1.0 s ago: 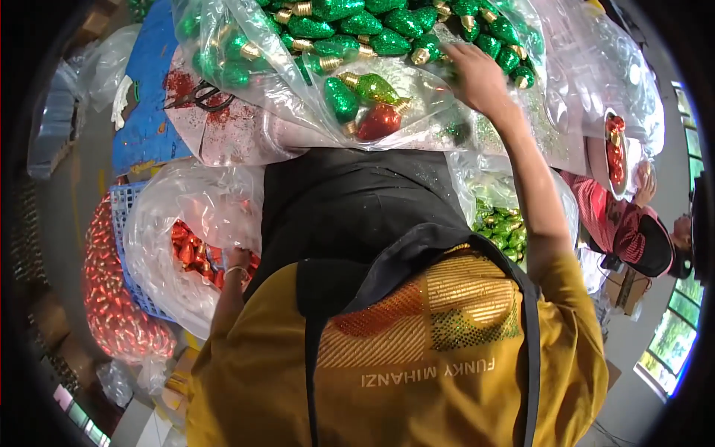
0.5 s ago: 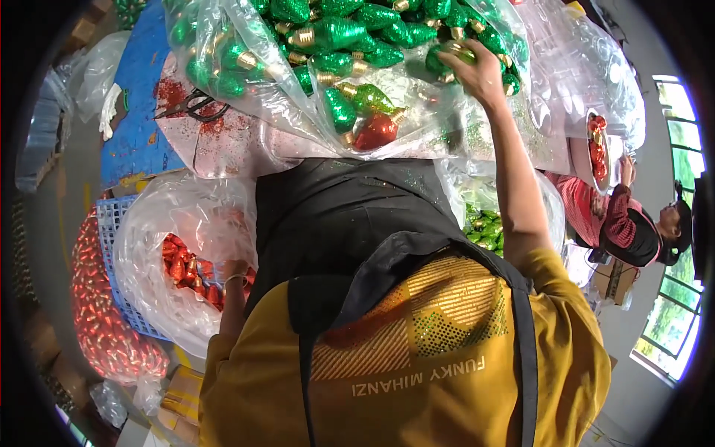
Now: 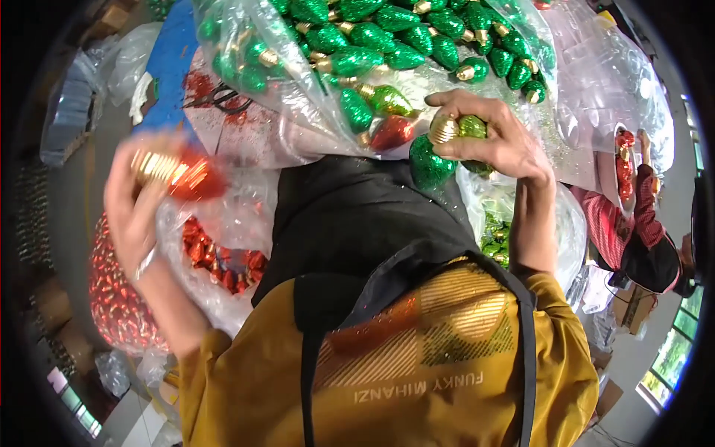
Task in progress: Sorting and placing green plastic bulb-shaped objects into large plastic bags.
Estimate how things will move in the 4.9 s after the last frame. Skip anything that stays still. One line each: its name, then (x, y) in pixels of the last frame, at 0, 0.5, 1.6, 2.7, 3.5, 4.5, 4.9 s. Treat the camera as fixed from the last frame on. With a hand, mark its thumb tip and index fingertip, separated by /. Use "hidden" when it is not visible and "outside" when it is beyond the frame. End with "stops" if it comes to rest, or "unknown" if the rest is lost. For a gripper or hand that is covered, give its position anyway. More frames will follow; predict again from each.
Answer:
red glitter bulb: (188, 175) hidden (375, 93) hidden hidden (365, 102) hidden
dark green glitter bulb: (431, 160) (432, 171) (445, 83) (414, 83) (403, 72) (402, 77) (395, 55)
lime green glitter bulb: (474, 140) (456, 147) (500, 96) hidden hidden hidden hidden
left hand: (160, 176)/(160, 134) (398, 91)/(395, 84) (360, 86)/(360, 81) (370, 83)/(373, 80) (372, 76)/(370, 76) (397, 82)/(393, 70) (393, 97)/(389, 91)
right hand: (449, 154)/(442, 128) (438, 172)/(435, 151) (486, 96)/(467, 75) (418, 73)/(428, 59) (428, 71)/(432, 61) (423, 67)/(425, 68) (425, 68)/(431, 69)

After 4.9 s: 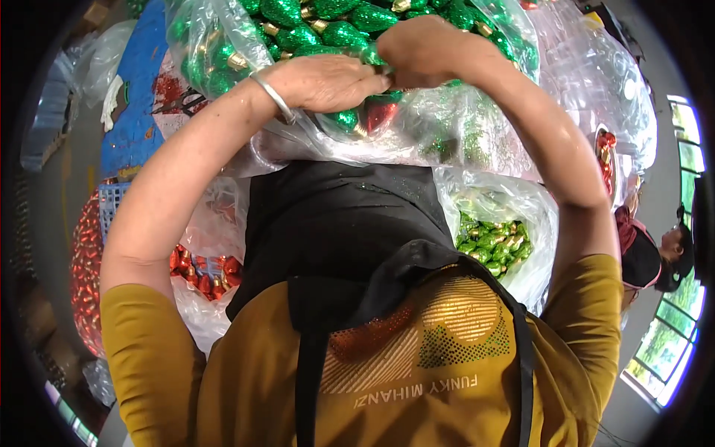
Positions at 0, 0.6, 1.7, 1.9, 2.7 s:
dark green glitter bulb: (374, 58) hidden hidden hidden (376, 97)
lime green glitter bulb: hidden (390, 78) (346, 99) (351, 107) (356, 119)
left hand: (370, 103)/(366, 95) (359, 110)/(358, 102) (322, 84)/(336, 66) (329, 83)/(340, 66) (357, 111)/(336, 86)
right hand: (405, 72)/(412, 73) (388, 29)/(388, 30) (375, 92)/(374, 83) (386, 98)/(381, 85) (399, 96)/(386, 84)

